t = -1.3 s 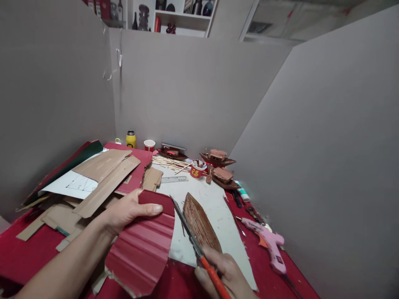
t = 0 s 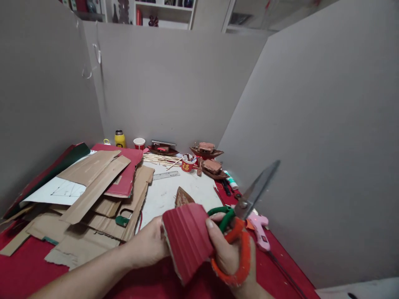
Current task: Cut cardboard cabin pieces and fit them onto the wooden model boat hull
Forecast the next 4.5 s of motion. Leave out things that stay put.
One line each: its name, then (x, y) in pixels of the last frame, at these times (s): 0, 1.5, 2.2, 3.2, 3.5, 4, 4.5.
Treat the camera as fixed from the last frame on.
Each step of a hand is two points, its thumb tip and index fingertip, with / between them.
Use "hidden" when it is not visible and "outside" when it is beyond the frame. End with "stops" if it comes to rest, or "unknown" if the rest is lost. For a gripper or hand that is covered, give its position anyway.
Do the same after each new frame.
red and brown creased cardboard piece: (188, 239) (145, 195) (144, 195) (148, 202) (154, 211) (150, 214) (155, 222)
scissors with green and orange handles: (241, 211) (188, 233) stops
left hand: (195, 249)/(195, 228) (146, 195)/(147, 188) (147, 192)/(147, 182) (149, 195)/(151, 189) (157, 202)/(160, 193) (149, 193)/(151, 183) (153, 196)/(154, 188)
right hand: (208, 218)/(211, 220) (197, 265)/(184, 254) (189, 252)/(196, 266) unknown

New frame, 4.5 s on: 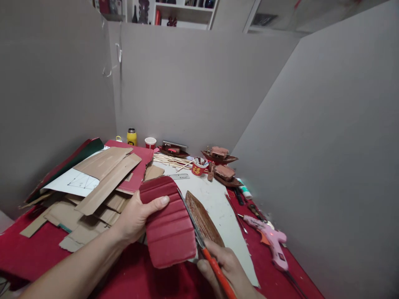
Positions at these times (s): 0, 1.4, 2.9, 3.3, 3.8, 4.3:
red and brown creased cardboard piece: (168, 222) (163, 241) (126, 273) (120, 273) outside (176, 241)
scissors with green and orange handles: (200, 239) (199, 240) (189, 260) (226, 247) (241, 216) (233, 214)
left hand: (168, 196)/(168, 188) (174, 211)/(174, 213) (154, 254)/(155, 260) (141, 236)/(143, 236) (170, 271)/(163, 276) (176, 220)/(172, 211)
right hand: (197, 257)/(197, 263) (195, 258)/(195, 257) (187, 290)/(210, 285) (218, 272)/(237, 278) (233, 226)/(245, 240) (237, 221)/(246, 234)

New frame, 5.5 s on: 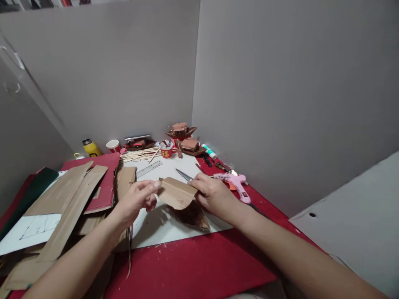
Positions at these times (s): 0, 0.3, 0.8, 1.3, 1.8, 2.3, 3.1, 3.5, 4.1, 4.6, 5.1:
red and brown creased cardboard piece: (177, 193) (177, 192) (181, 198) (181, 202) (182, 202) (182, 202) (182, 204) (184, 199) (182, 202) stops
brown wooden boat hull: (190, 215) (190, 215) (190, 215) (180, 208) (179, 204) (181, 201) (181, 203) (184, 203) stops
left hand: (161, 187)/(161, 191) (171, 191)/(166, 193) (170, 202)/(170, 201) (170, 206)/(173, 208) (173, 209)/(172, 210) (176, 204)/(171, 211) (176, 210)/(174, 215) (175, 209)/(173, 212) (171, 194)/(165, 201) (169, 202)/(171, 206) (171, 204)/(168, 212)
right hand: (197, 190)/(187, 188) (197, 194)/(189, 196) (197, 201)/(192, 202) (198, 203)/(193, 204) (196, 200)/(192, 204) (196, 202)/(192, 204) (197, 203)/(187, 197) (193, 200)/(191, 201) (195, 202)/(191, 203) (195, 204)/(191, 203) (194, 207)/(191, 205)

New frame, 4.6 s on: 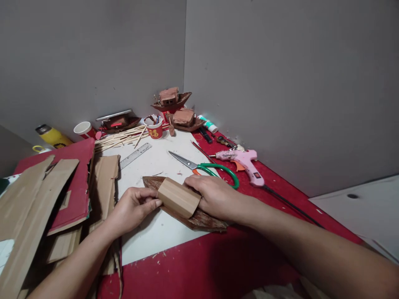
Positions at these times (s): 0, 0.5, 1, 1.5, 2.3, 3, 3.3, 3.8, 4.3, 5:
red and brown creased cardboard piece: (179, 198) (177, 201) (176, 207) (178, 201) (177, 208) (174, 223) (172, 226) (170, 220) (171, 219) (170, 225)
brown wooden boat hull: (185, 209) (185, 209) (185, 209) (185, 209) (180, 211) (175, 217) (179, 227) (183, 227) (197, 231) (192, 232)
left hand: (162, 202)/(165, 206) (165, 206)/(162, 214) (167, 215)/(163, 214) (166, 208)/(160, 217) (172, 223)/(169, 224) (152, 230)/(155, 239) (157, 236)/(153, 245) (162, 233)/(155, 238) (164, 234)/(156, 236) (166, 234)/(160, 234)
right hand: (195, 197)/(189, 196) (194, 202)/(191, 200) (194, 210)/(191, 201) (190, 215)/(190, 202) (189, 210)/(190, 206) (193, 225)/(182, 210) (193, 226)/(182, 216) (192, 220)/(184, 213) (190, 230)/(167, 183) (171, 221)/(152, 204)

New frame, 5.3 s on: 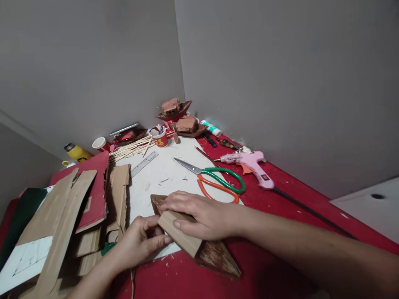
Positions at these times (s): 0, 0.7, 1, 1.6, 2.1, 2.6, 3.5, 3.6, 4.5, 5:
red and brown creased cardboard piece: (180, 233) (185, 229) (186, 228) (186, 227) (184, 220) (183, 221) (182, 184) (181, 183) (168, 233) (173, 236)
brown wooden boat hull: (194, 238) (191, 235) (194, 234) (193, 235) (190, 230) (189, 228) (175, 221) stops
left hand: (174, 239)/(170, 241) (173, 241)/(167, 248) (173, 241)/(170, 248) (173, 243)/(174, 244) (171, 239)/(171, 242) (169, 237)/(167, 241) (144, 210)/(152, 214) (143, 210)/(150, 209) (155, 234)/(161, 221) (149, 223)/(160, 208)
right hand: (177, 226)/(160, 211) (212, 229)/(190, 205) (204, 222)/(201, 222) (200, 223)/(200, 226) (193, 220)/(195, 225) (197, 217)/(198, 220) (185, 185)/(193, 197) (185, 182)/(195, 197) (178, 226)/(178, 227) (185, 224)/(175, 187)

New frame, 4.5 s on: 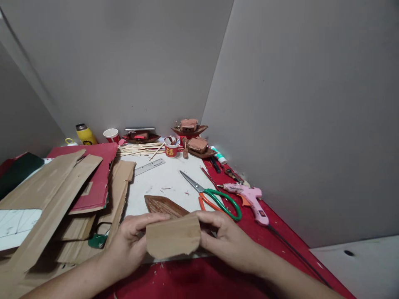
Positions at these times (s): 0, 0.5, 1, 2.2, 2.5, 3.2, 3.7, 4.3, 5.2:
red and brown creased cardboard piece: (174, 235) (182, 238) (179, 226) (180, 212) (182, 208) (179, 209) (180, 212) (180, 213) (180, 217)
brown wooden boat hull: (170, 208) (170, 208) (170, 208) (170, 208) (170, 208) (188, 217) (186, 216) (187, 216) (183, 217)
left hand: (161, 233)/(169, 221) (157, 220)/(175, 208) (171, 211)/(182, 202) (169, 212)/(163, 218) (171, 208)/(170, 208) (167, 216)/(170, 215) (172, 219)/(165, 225) (170, 219)/(167, 216) (172, 230)/(164, 232)
right hand: (188, 231)/(184, 232) (197, 229)/(190, 194) (205, 218)/(190, 208) (201, 212)/(192, 212) (201, 211)/(194, 212) (199, 213)/(193, 214) (201, 214)/(195, 215) (202, 215)/(196, 218) (202, 217)/(195, 219)

